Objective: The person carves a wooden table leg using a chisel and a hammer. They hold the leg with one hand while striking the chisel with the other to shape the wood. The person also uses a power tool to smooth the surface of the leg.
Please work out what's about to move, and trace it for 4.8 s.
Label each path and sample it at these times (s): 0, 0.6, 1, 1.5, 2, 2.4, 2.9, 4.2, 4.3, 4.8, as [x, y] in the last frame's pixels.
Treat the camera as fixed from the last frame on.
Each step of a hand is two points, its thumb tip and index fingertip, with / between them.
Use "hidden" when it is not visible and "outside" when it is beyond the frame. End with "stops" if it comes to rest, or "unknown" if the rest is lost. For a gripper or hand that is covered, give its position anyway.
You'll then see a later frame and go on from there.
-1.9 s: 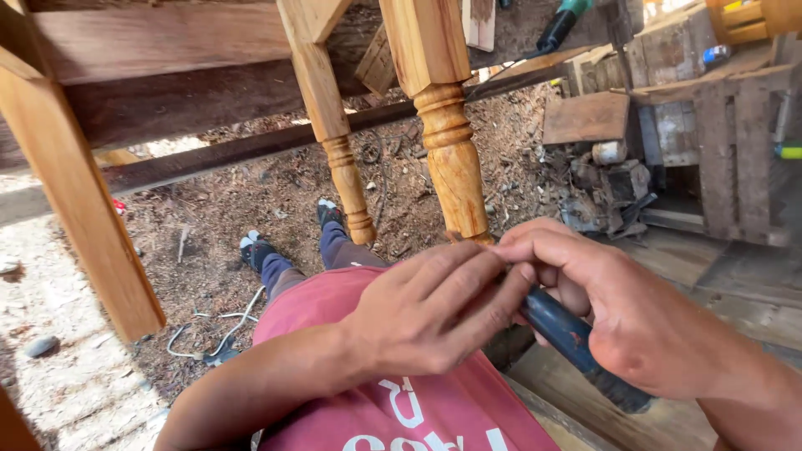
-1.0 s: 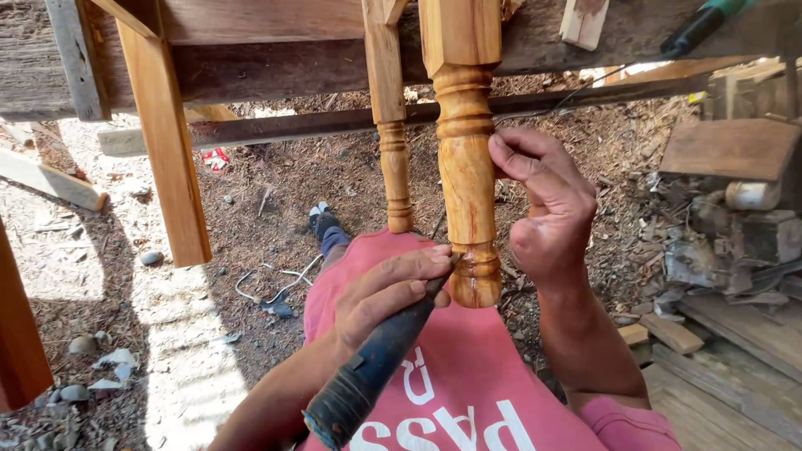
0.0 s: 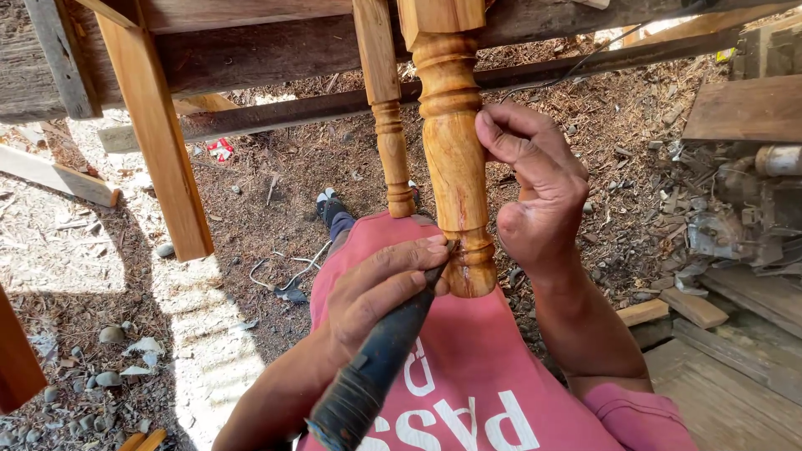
chisel with dark handle: [382, 351] [322, 259] [380, 340] [410, 355] [370, 235] [376, 345] [434, 357] [356, 290] [363, 310] [416, 355]
left hand: [441, 288]/[424, 274] [437, 274]/[427, 247] [442, 294]/[432, 267] [446, 288]/[445, 278] [429, 267]/[443, 262] [434, 286]/[431, 266] [448, 306]/[458, 281] [434, 262]/[437, 249] [442, 265]/[433, 252] [459, 297]/[456, 273]
right hand: [485, 177]/[478, 122] [490, 182]/[476, 123] [484, 173]/[478, 123] [489, 192]/[479, 125] [484, 163]/[479, 126] [489, 154]/[482, 128] [505, 169]/[483, 125] [516, 189]/[487, 128] stops

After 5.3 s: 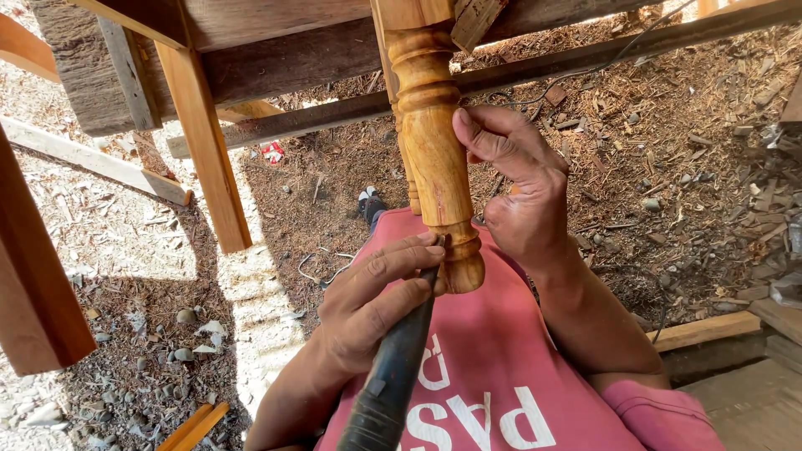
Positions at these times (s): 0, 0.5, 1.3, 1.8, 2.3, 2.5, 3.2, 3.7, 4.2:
chisel with dark handle: [397, 357] [302, 263] [392, 347] [422, 353] [359, 241] [290, 240] [461, 287] [544, 209] [554, 210]
left hand: [420, 308]/[424, 284] [393, 269]/[392, 256] [415, 288]/[422, 268] [430, 308]/[443, 276] [414, 255]/[436, 248] [384, 256]/[387, 242] [419, 218]/[434, 193] [447, 260]/[416, 194] [428, 252]/[407, 245]
right hand: [508, 182]/[456, 119] [505, 181]/[458, 121] [499, 169]/[455, 121] [505, 178]/[457, 120] [496, 173]/[456, 122] [493, 162]/[459, 124] [610, 320]/[465, 302] [588, 262]/[570, 293] [603, 317]/[577, 291]

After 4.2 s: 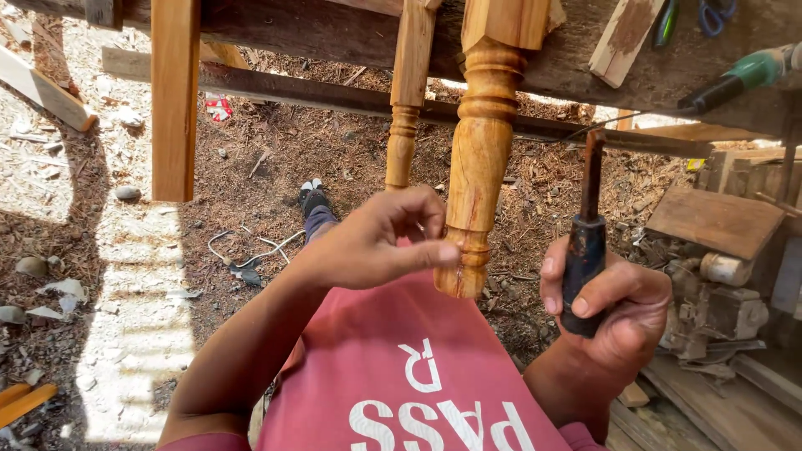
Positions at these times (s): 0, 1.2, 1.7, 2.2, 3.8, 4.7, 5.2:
chisel with dark handle: [586, 238] [533, 242] [519, 284] [660, 261] [555, 134] [533, 75] [528, 75]
wooden chair frame with turned legs: [499, 44] [499, 44] [499, 44] outside outside [374, 28] [374, 28]
left hand: [452, 249]/[428, 239] [357, 135]/[383, 141] outside unknown
right hand: [626, 334]/[579, 313] [584, 322]/[583, 167] [521, 386]/[613, 246] [681, 327]/[760, 240] [577, 137]/[555, 91] [543, 88]/[525, 52] [533, 88]/[521, 50]

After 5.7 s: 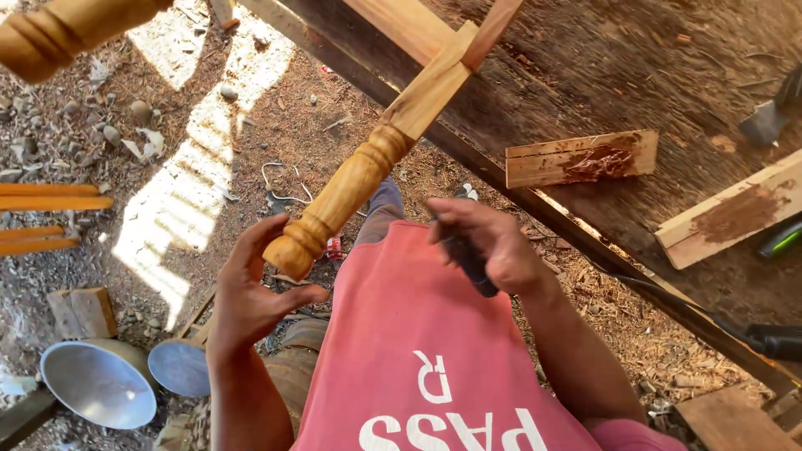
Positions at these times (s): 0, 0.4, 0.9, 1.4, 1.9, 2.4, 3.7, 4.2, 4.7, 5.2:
chisel with dark handle: [460, 248] [405, 242] [391, 235] [389, 245] [387, 246] [397, 239] [412, 226] [407, 221] [410, 211] [424, 214]
left hand: [332, 295]/[284, 216] [342, 256]/[308, 198] [337, 251]/[309, 199] [337, 250]/[311, 199] [339, 253]/[309, 198] [339, 260]/[308, 198] [341, 263]/[308, 199] stops
right hand: [466, 279]/[440, 199] [405, 253]/[376, 207] [405, 235]/[359, 210] [411, 248]/[353, 224] [399, 242]/[349, 218] [414, 232]/[357, 212] [422, 215]/[366, 206] [413, 206]/[368, 207] [413, 200]/[370, 201] [439, 208]/[379, 207]

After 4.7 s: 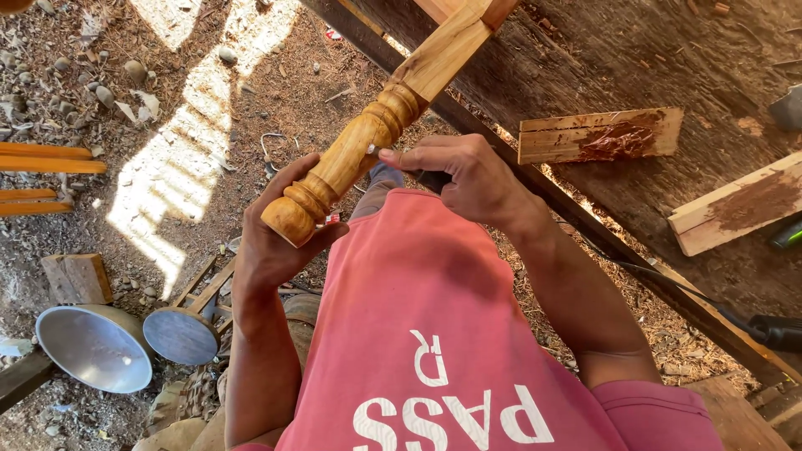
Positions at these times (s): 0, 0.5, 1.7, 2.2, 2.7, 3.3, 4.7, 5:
chisel with dark handle: [424, 177] [439, 180] [409, 137] [442, 190] [420, 184] [419, 180] [465, 102] [447, 123]
wooden chair frame with turned legs: [442, 55] [443, 57] [433, 68] [433, 70] [432, 71] [433, 70] [431, 57] [428, 61]
right hand: [427, 165]/[383, 163] [455, 175]/[392, 169] [451, 140]/[386, 138] [449, 191]/[393, 149] [436, 181]/[374, 161] [448, 184]/[379, 170] [438, 120]/[390, 131] [436, 137]/[379, 157]

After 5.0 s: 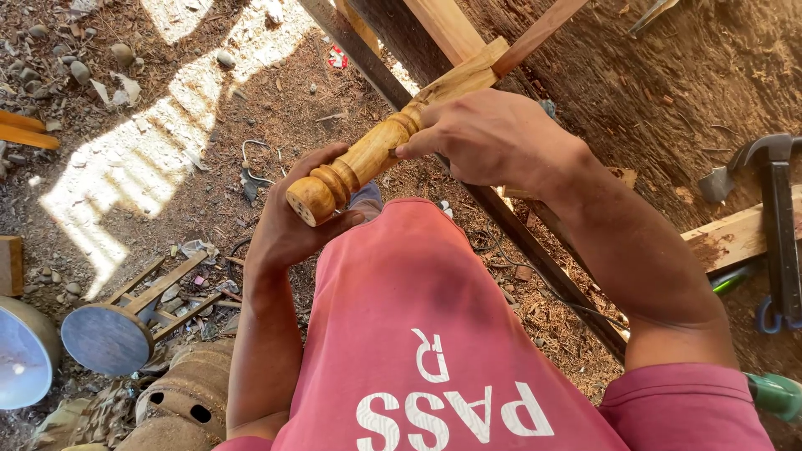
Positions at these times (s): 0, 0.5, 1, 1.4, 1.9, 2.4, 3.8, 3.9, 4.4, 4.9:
chisel with dark handle: [466, 133] [464, 131] [425, 223] [411, 232] [387, 221] [383, 217] [420, 172] [409, 176] stops
wooden chair frame with turned legs: [464, 75] [460, 74] [459, 85] [455, 83] [449, 86] [434, 86] [410, 126] [406, 139] [396, 154] [398, 152]
left hand: [363, 217]/[344, 150] [361, 216]/[342, 150] [365, 228]/[342, 149] [245, 227]/[340, 143] [262, 184]/[339, 144] [273, 185]/[343, 149] [239, 211]/[336, 163] [237, 215]/[336, 166] [235, 224]/[332, 170] [237, 222]/[334, 169]
right hand: [456, 143]/[400, 154] [453, 142]/[395, 148] [447, 210]/[402, 170] [421, 216]/[398, 182] [385, 208]/[386, 181] [378, 200]/[382, 183] [459, 183]/[393, 176] [452, 185]/[384, 179] [450, 177]/[387, 176] [459, 189]/[391, 177]

